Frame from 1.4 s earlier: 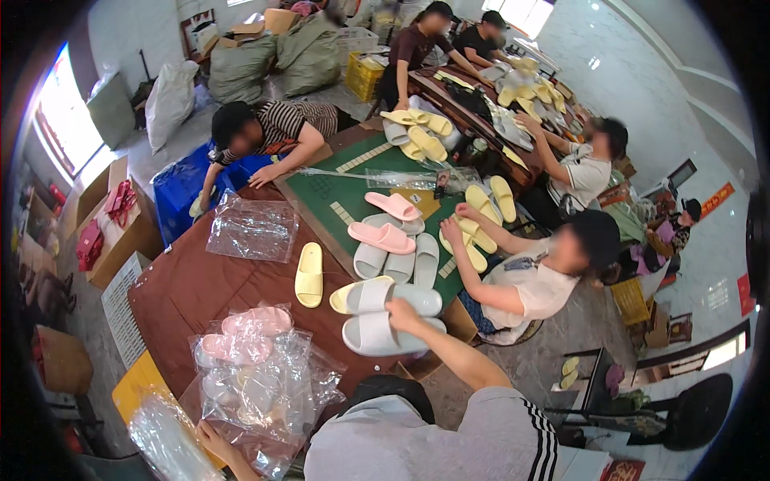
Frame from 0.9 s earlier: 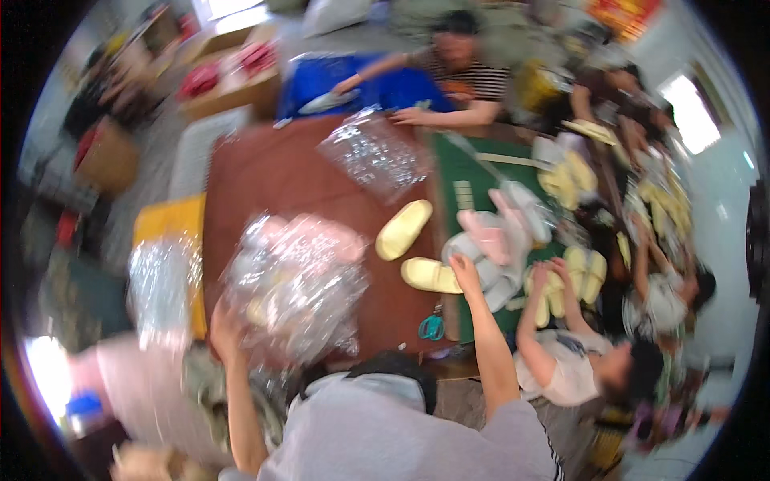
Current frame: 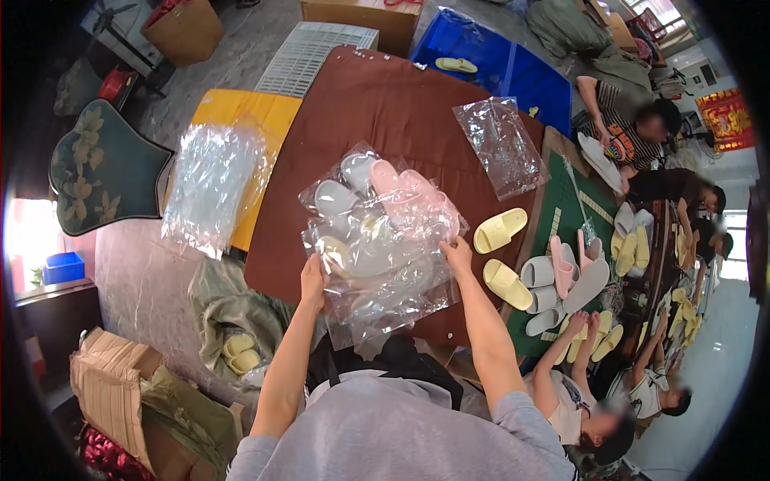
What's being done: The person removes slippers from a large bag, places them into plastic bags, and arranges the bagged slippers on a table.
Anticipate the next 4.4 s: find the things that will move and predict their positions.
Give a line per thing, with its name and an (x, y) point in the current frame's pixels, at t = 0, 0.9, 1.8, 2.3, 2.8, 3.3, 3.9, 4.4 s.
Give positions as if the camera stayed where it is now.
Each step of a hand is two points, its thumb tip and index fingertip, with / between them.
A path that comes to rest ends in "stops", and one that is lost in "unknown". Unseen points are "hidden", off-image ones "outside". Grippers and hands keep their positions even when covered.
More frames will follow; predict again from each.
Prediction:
empty clear plastic bag: (385, 272) (400, 255) (393, 251) (424, 286) (438, 258) (343, 247) (207, 181) (213, 185)
left hand: (316, 254)/(327, 255) (337, 243)/(334, 241) (338, 254)/(329, 222) (348, 278)/(357, 264) (345, 252)/(357, 255) (264, 261)/(273, 258) (172, 228)/(179, 223) (183, 245)/(186, 245)
right hand: (443, 241)/(451, 239) (460, 212)/(470, 191) (463, 263)/(461, 251) (514, 328)/(517, 323) (545, 310)/(579, 281) (435, 291)/(436, 267) (253, 154)/(264, 130) (406, 293)/(410, 287)

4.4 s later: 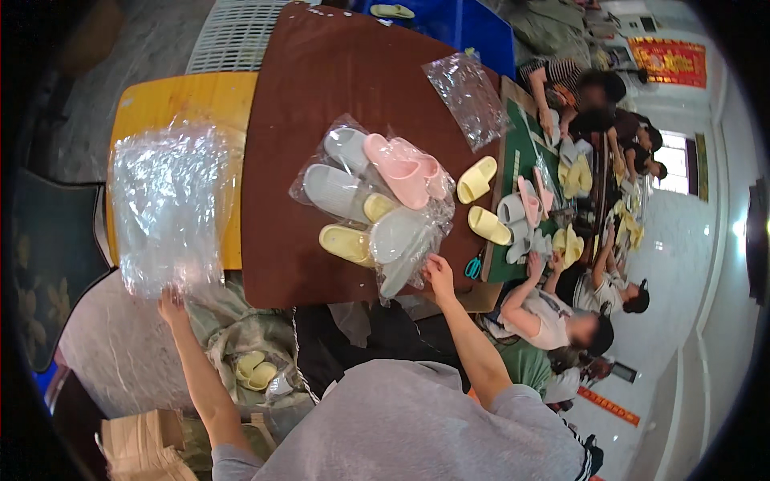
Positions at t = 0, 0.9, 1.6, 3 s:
bagged pair of grey slippers: (404, 247) (445, 253) (471, 255) (471, 264)
left hand: (161, 290)/(163, 287) (410, 289)/(381, 267) (441, 255)/(438, 236) (418, 252)/(417, 243)
right hand: (428, 262)/(428, 254) (470, 274)/(467, 268) (523, 289)/(523, 271) (526, 296)/(537, 260)

